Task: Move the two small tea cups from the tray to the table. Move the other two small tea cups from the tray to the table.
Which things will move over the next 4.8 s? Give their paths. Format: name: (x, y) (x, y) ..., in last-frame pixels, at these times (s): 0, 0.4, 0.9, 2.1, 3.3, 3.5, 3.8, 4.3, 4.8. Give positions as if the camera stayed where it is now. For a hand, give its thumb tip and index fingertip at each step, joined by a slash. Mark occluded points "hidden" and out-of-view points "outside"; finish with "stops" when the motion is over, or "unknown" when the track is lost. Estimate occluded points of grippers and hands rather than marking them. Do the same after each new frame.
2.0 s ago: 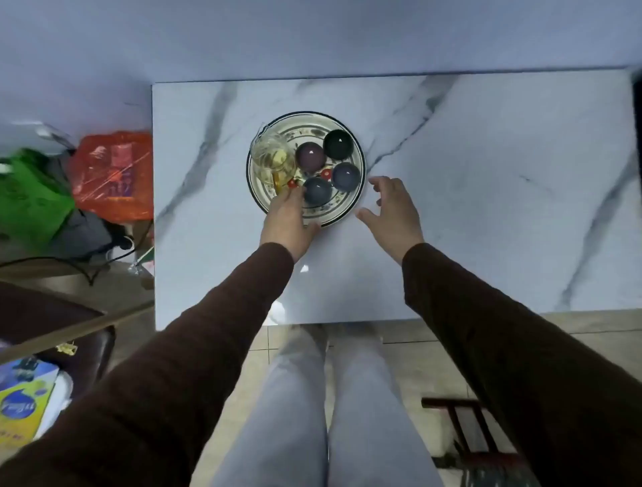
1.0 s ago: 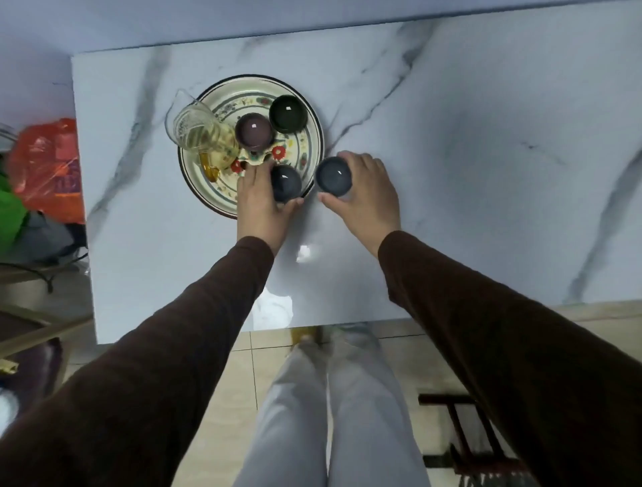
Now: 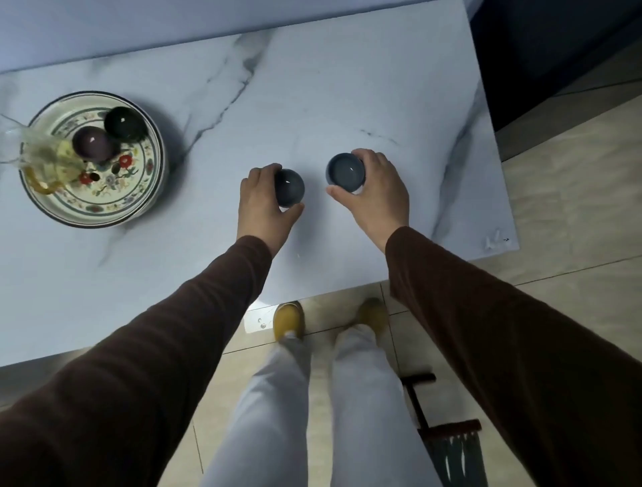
dark gray tea cup: (288, 188) (333, 165) (364, 138) (363, 133) stops
blue-gray tea cup: (345, 172) (401, 147) (416, 126) hidden (405, 117) stops
mauve tea cup: (93, 144) (93, 144) (93, 144) (93, 144) (93, 144) (93, 144) (93, 144) (94, 143) (124, 154)
dark green tea cup: (124, 125) (124, 125) (124, 125) (124, 125) (124, 125) (124, 125) (124, 125) (137, 122) (177, 138)
left hand: (300, 203)/(280, 170) (343, 183)/(326, 148) (369, 156)/(359, 126) (332, 170)/(312, 135) (120, 164)/(82, 158) (118, 151)/(79, 164) (107, 139)/(86, 162) (105, 126)/(86, 164) (143, 158)/(108, 156)
right hand: (329, 186)/(352, 157) (388, 161)/(403, 134) (407, 140)/(420, 113) (380, 130)/(382, 103) (133, 146)/(137, 117) (122, 139)/(119, 97) (129, 147)/(113, 105) (134, 143)/(129, 105) (164, 158)/(177, 120)

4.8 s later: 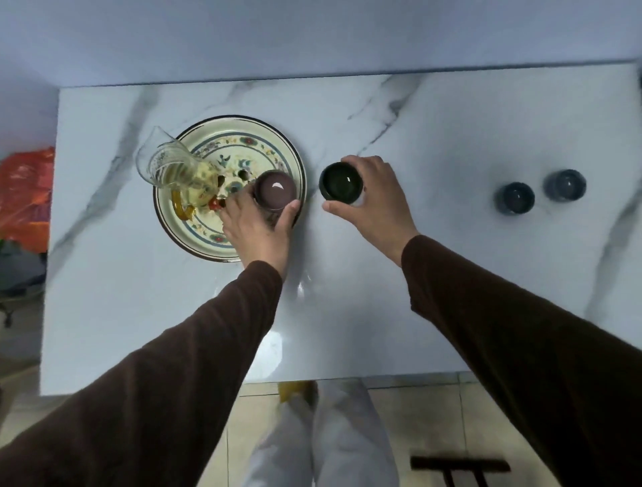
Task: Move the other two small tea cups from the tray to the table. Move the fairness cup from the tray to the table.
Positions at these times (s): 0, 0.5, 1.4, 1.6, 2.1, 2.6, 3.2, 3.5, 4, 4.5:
mauve tea cup: (274, 191) (409, 261) (529, 257) (536, 251) (531, 250) stops
dark green tea cup: (341, 184) (477, 272) (592, 250) (591, 245) (579, 241) stops
left hand: (295, 199)/(253, 189) (428, 282)/(392, 250) (547, 276)/(516, 246) (553, 269)/(522, 240) (550, 267)/(519, 239) (520, 278)/(495, 247) (336, 341)/(319, 308) (257, 333)/(242, 305) (156, 265)/(143, 240) (142, 231)/(136, 209)
right hand: (324, 204)/(344, 164) (455, 292)/(483, 253) (577, 266)/(596, 233) (579, 263)/(594, 230) (567, 259)/(583, 227) (593, 255)/(602, 223) (399, 315)/(396, 285) (320, 306)/(319, 278) (197, 242)/(203, 221) (166, 201)/(173, 200)

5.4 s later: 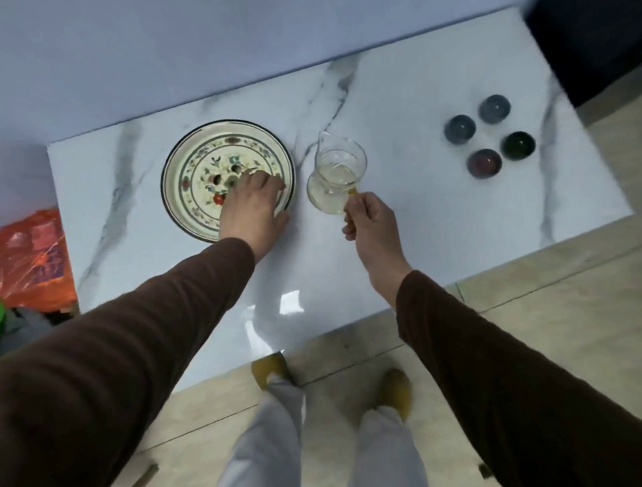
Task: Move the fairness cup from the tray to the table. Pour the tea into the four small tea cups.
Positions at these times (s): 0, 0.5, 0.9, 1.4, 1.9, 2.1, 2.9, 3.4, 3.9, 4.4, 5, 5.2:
glass fairness cup with amber handle: (337, 176) (507, 211) (532, 156) (559, 103) (555, 76) (541, 83) (521, 100) (518, 100) (512, 95) (514, 89) stops
left hand: (284, 214)/(278, 191) (451, 237)/(445, 213) (470, 187)/(461, 166) (493, 150)/(477, 132) (493, 132)/(470, 113) (487, 138)/(461, 117) (476, 145)/(452, 120) stops
right hand: (354, 197)/(346, 212) (536, 229)/(539, 250) (562, 171)/(555, 192) (599, 110)/(600, 122) (616, 62)/(603, 80) (599, 64)/(586, 79) (567, 79)/(558, 86) (551, 79)/(544, 84) (532, 81)/(532, 84) (532, 76)/(537, 78) (533, 74)/(539, 74) (534, 73)/(540, 73)

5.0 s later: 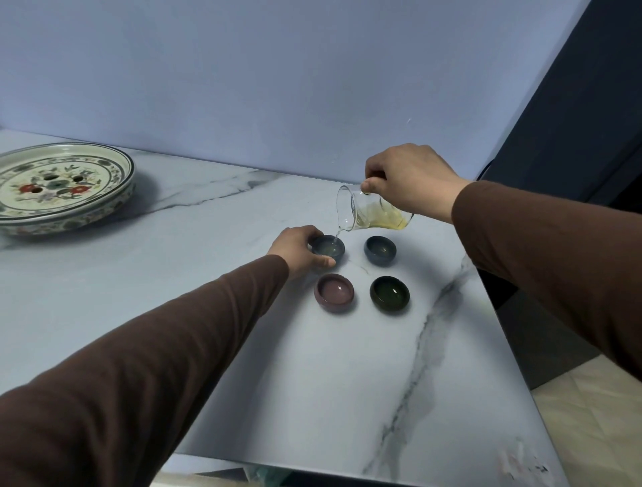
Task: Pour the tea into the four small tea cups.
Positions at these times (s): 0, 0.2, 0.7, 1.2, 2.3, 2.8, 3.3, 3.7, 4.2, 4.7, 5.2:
glass fairness cup with amber handle: (373, 209) (374, 209) (378, 218) (389, 240) (372, 258) (371, 254) (369, 250) (386, 251) (424, 235) (441, 222) (428, 217)
left hand: (332, 263)/(323, 240) (332, 263)/(322, 240) (333, 263)/(322, 239) (324, 270)/(311, 243) (343, 311)/(330, 276) (342, 311)/(330, 276) (343, 310)/(330, 275) (343, 309)/(329, 274) (354, 270)/(336, 231) (387, 260)/(373, 228) (386, 260)/(375, 237)
right hand: (362, 180)/(374, 186) (362, 179)/(375, 186) (379, 184)/(386, 196) (404, 206)/(401, 221) (372, 228)/(381, 233) (371, 219)/(379, 222) (368, 214)/(377, 217) (390, 221)/(398, 228) (446, 199)/(442, 218) (458, 191)/(455, 204) (434, 190)/(439, 197)

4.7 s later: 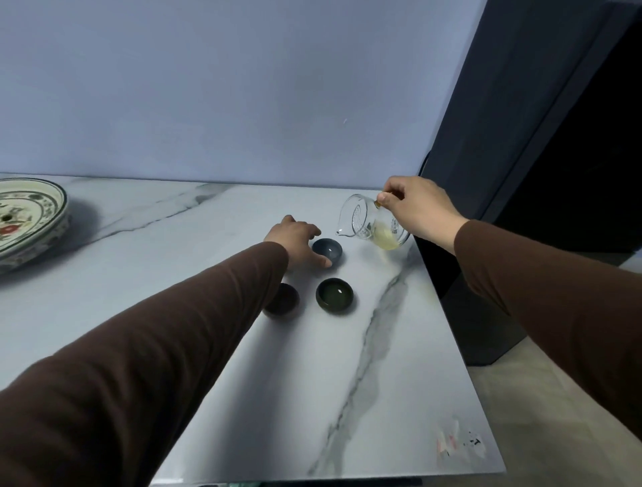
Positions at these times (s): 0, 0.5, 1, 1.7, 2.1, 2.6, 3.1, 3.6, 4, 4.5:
glass fairness cup with amber handle: (372, 222) (360, 218) (344, 216) (343, 212) (343, 210) (364, 222) (374, 244) (361, 266) (352, 270) (347, 265)
left hand: (331, 263)/(318, 231) (331, 262)/(322, 240) (331, 263)/(322, 239) (332, 262)/(321, 240) (332, 262)/(322, 240) (332, 262)/(321, 237) (337, 287)/(322, 264) (341, 309)/(327, 280) stops
right hand: (383, 191)/(383, 203) (362, 191)/(369, 198) (346, 192)/(354, 196) (345, 189)/(351, 191) (343, 187)/(350, 188) (373, 195)/(374, 206) (383, 212)/(384, 224) (364, 239)/(373, 244) (351, 249)/(360, 248) (350, 251)/(357, 249)

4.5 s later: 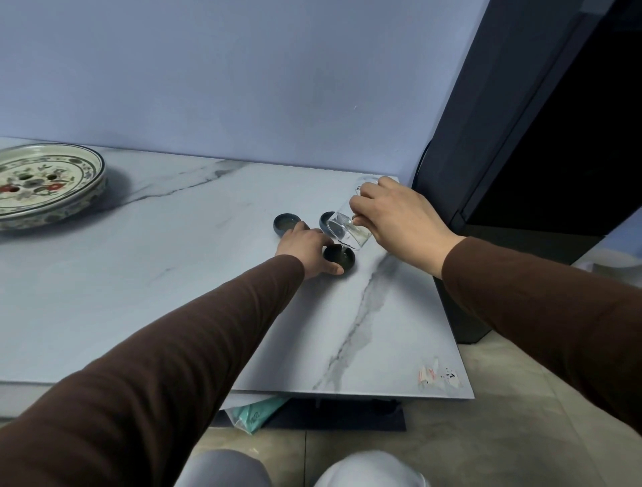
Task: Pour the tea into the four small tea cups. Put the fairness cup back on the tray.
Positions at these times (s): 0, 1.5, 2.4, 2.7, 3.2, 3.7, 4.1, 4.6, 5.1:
glass fairness cup with amber handle: (353, 223) (357, 211) (370, 231) (381, 228) (326, 205) (284, 188) (209, 111) outside outside
left hand: (343, 269)/(333, 248) (343, 269)/(331, 247) (343, 270)/(333, 247) (344, 267)/(330, 235) (272, 244)/(269, 223) (252, 221)/(250, 208) (155, 177)/(158, 165) outside outside
right hand: (356, 210)/(362, 210) (380, 214)/(370, 225) (381, 214)/(387, 219) (408, 203)/(404, 220) (360, 189)/(353, 207) (312, 172)/(310, 188) (254, 103)/(250, 112) outside outside

